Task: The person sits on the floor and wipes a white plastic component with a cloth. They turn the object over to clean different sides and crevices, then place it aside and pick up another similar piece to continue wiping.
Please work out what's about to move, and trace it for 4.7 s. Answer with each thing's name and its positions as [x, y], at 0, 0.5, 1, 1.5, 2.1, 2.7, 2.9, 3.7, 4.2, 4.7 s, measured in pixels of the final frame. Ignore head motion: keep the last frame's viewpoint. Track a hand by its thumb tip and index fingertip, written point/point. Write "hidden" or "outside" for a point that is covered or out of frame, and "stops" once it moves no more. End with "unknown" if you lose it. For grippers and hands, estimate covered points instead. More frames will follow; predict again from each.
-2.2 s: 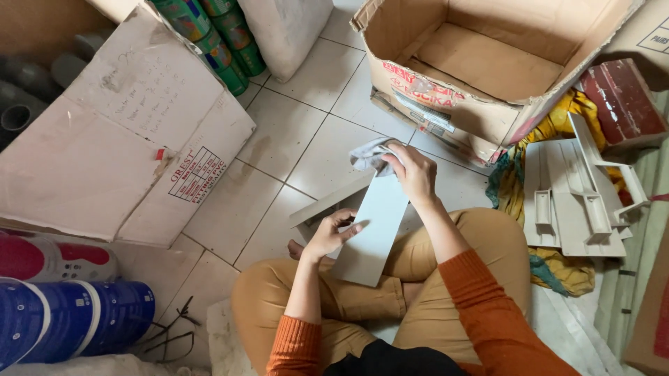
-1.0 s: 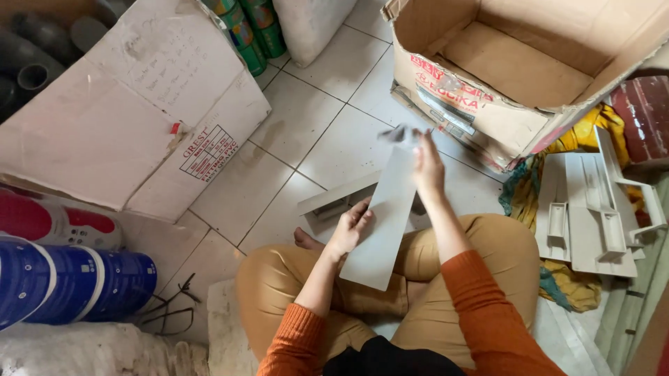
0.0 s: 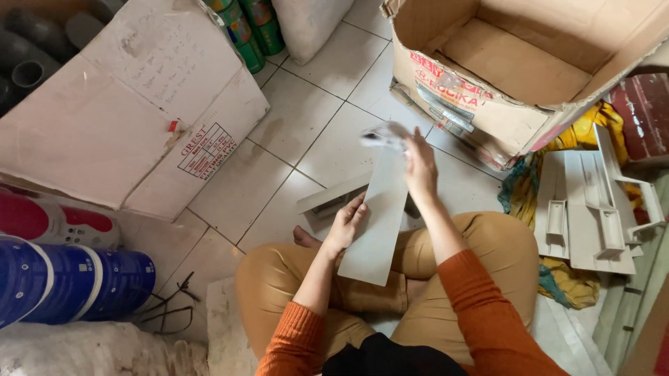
white plastic plastering float: [378, 215] [354, 197] [339, 193] [275, 187] [312, 183] [319, 181] [320, 190] [351, 198] [364, 211] [351, 202]
light grey wiping cloth: [387, 137] [352, 163] [317, 181] [308, 210] [346, 178] [333, 210] [371, 195] [375, 173] [435, 153] [368, 191]
left hand: [368, 202]/[373, 190] [329, 189]/[338, 183] [317, 189]/[325, 190] [264, 200]/[254, 198] [288, 182]/[286, 177] [317, 182]/[336, 182] [297, 185]/[332, 179] [331, 186]/[377, 193] [354, 197]/[392, 210] [339, 188]/[380, 199]
right hand: [412, 153]/[404, 137] [372, 167]/[365, 152] [338, 205]/[326, 194] [326, 228]/[320, 226] [360, 184]/[356, 183] [335, 216]/[332, 213] [378, 178]/[382, 176] [370, 186]/[367, 183] [451, 141]/[454, 136] [367, 198]/[367, 192]

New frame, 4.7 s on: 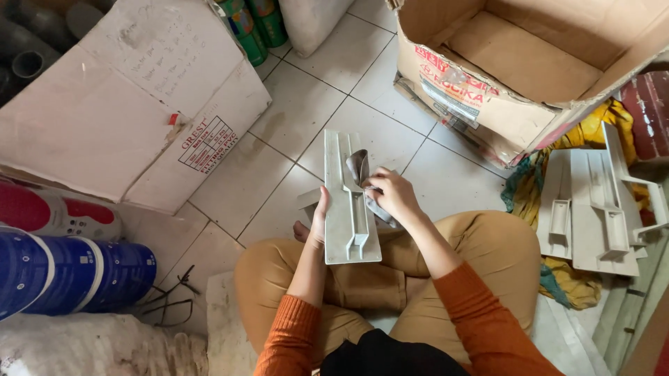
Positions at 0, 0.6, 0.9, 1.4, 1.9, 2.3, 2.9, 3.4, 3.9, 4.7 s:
white plastic plastering float: [349, 197] [362, 217] [344, 214] [299, 193] [313, 184] [317, 194] [323, 192] [304, 186] [252, 186] [306, 185]
light grey wiping cloth: [368, 186] [429, 158] [402, 192] [372, 202] [356, 180] [334, 176] [346, 185] [348, 201] [367, 225] [337, 191]
left hand: [338, 183]/[379, 195] [336, 193]/[382, 208] [332, 204]/[371, 214] [303, 188]/[308, 175] [276, 186]/[323, 183] [287, 185]/[333, 177] [294, 183]/[338, 184] [283, 192]/[326, 175] [234, 200]/[266, 165] [275, 182]/[309, 179]
right hand: [366, 193]/[367, 187] [447, 138]/[447, 133] [391, 160]/[395, 156] [363, 175]/[364, 176] [363, 181]/[363, 169] [339, 199]/[334, 181] [337, 201]/[333, 194] [340, 211]/[337, 208] [358, 214]/[363, 218] [343, 204]/[329, 193]

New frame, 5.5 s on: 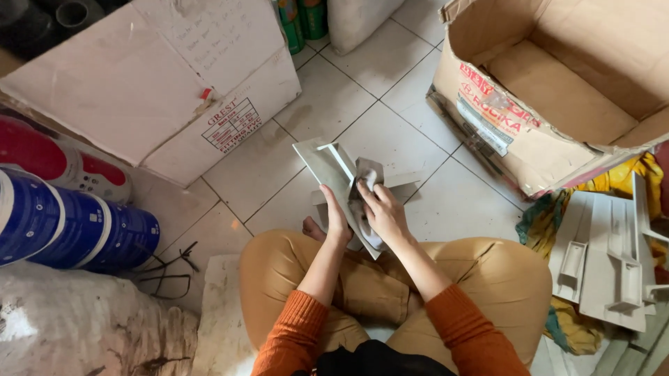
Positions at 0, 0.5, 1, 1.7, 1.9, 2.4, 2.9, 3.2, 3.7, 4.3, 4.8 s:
white plastic plastering float: [341, 191] [343, 194] [299, 180] [326, 177] [310, 177] [354, 191] [362, 198] [363, 201] [355, 201] [351, 200] [356, 201]
light grey wiping cloth: [367, 191] [365, 208] [382, 230] [358, 204] [389, 233] [406, 161] [382, 177] [380, 172] [376, 179] [377, 200] [391, 177]
left hand: [314, 178]/[345, 184] [327, 162]/[335, 173] [279, 169]/[289, 197] [316, 178]/[309, 214] [286, 184]/[329, 160] [323, 170]/[365, 174] [351, 182]/[368, 186] [349, 176]/[366, 182] [339, 177]/[367, 186] [348, 167]/[354, 186] [347, 177]/[352, 188]
right hand: [367, 203]/[359, 185] [363, 213]/[355, 199] [387, 223]/[383, 221] [369, 214]/[354, 192] [394, 229]/[385, 221] [418, 177]/[423, 161] [384, 189]/[395, 157] [358, 216]/[377, 163] [357, 209]/[367, 180] [364, 205]/[369, 195] [375, 198]/[383, 178]

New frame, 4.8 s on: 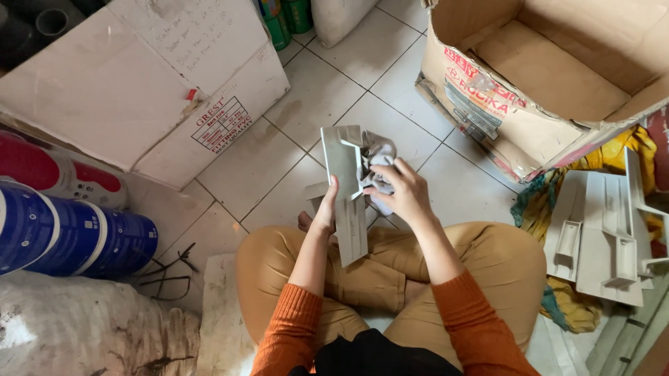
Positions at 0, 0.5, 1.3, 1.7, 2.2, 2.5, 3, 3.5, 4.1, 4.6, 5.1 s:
white plastic plastering float: [346, 193] [346, 193] [346, 185] [346, 193] [350, 196] [341, 191] [329, 187] [317, 192] [295, 178] [315, 178] [313, 178]
light grey wiping cloth: [379, 167] [381, 163] [387, 200] [427, 154] [429, 170] [414, 166] [347, 175] [330, 186] [420, 197] [397, 185] [415, 158]
left hand: [333, 169]/[342, 181] [348, 159]/[346, 167] [344, 179]/[344, 164] [318, 164]/[367, 169] [318, 169]/[376, 175] [305, 172]/[365, 166] [298, 162]/[332, 158] [281, 170]/[312, 160] [260, 170]/[289, 154] [276, 171]/[325, 150] [276, 173]/[321, 150]
right hand: [365, 189]/[372, 168] [368, 196]/[371, 169] [370, 198]/[375, 179] [433, 147]/[437, 133] [450, 146]/[447, 151] [454, 145]/[440, 138] [347, 195]/[346, 191] [345, 208]/[341, 198] [422, 165]/[420, 163] [414, 161]/[414, 145] [393, 164]/[401, 153]

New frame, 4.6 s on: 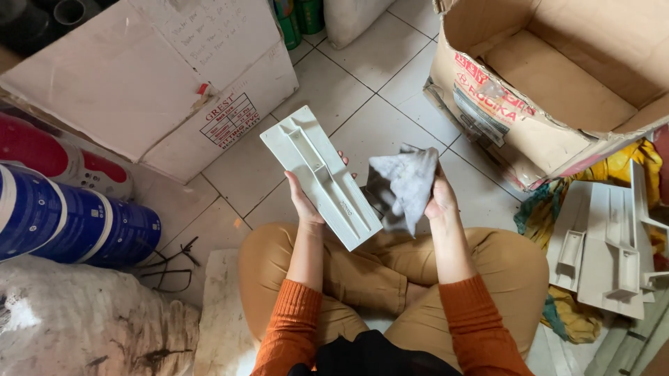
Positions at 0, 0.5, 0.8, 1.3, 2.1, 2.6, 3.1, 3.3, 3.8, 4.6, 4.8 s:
white plastic plastering float: [322, 178] [320, 177] [320, 178] [344, 187] [325, 181] [334, 181] [349, 187] [341, 186] [294, 174] [318, 180] [291, 177]
light grey wiping cloth: [402, 188] [422, 162] [408, 194] [388, 174] [392, 209] [431, 176] [381, 198] [373, 206] [373, 216] [361, 191] [359, 198]
left hand: [284, 168]/[333, 150] [284, 170]/[329, 150] [282, 169]/[328, 149] [308, 166]/[352, 162] [286, 166]/[345, 154] [296, 168]/[354, 157] [319, 161]/[354, 163] [312, 160]/[345, 161] [258, 168]/[289, 148] [291, 162]/[319, 158] [266, 172]/[293, 154]
right hand: [421, 165]/[422, 149] [399, 167]/[407, 156] [419, 165]/[421, 149] [394, 179]/[403, 158] [406, 183]/[399, 186] [438, 165]/[439, 159] [371, 184]/[370, 183] [368, 196]/[365, 202] [360, 208]/[361, 201] [356, 206]/[366, 185] [347, 208]/[350, 190]

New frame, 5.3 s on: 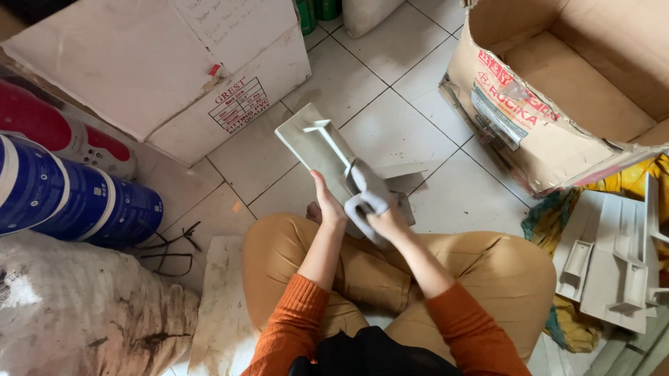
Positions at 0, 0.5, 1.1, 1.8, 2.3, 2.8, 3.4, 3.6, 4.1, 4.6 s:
white plastic plastering float: [326, 164] [313, 167] [327, 167] [295, 171] [352, 172] [486, 128] [417, 136] [368, 150] [406, 180] [418, 197]
light grey wiping cloth: [371, 201] [362, 204] [366, 202] [385, 192] [381, 189] [487, 161] [433, 168] [394, 179] [433, 171] [464, 166]
left hand: [313, 172]/[309, 205] [302, 167]/[323, 159] [316, 170]/[344, 178] [257, 164]/[286, 146] [320, 153]/[352, 154] [401, 204]/[394, 202] [384, 179]/[376, 155] [386, 179]/[358, 155] [411, 207]/[393, 194] [406, 222]/[394, 208]
right hand: [357, 201]/[354, 187] [344, 212]/[352, 194] [342, 226]/[343, 211] [396, 175]/[390, 171] [385, 197]/[378, 184] [446, 164]/[450, 154] [415, 171]/[421, 157] [397, 192]/[392, 181] [421, 175]/[422, 169] [441, 166]/[451, 161]

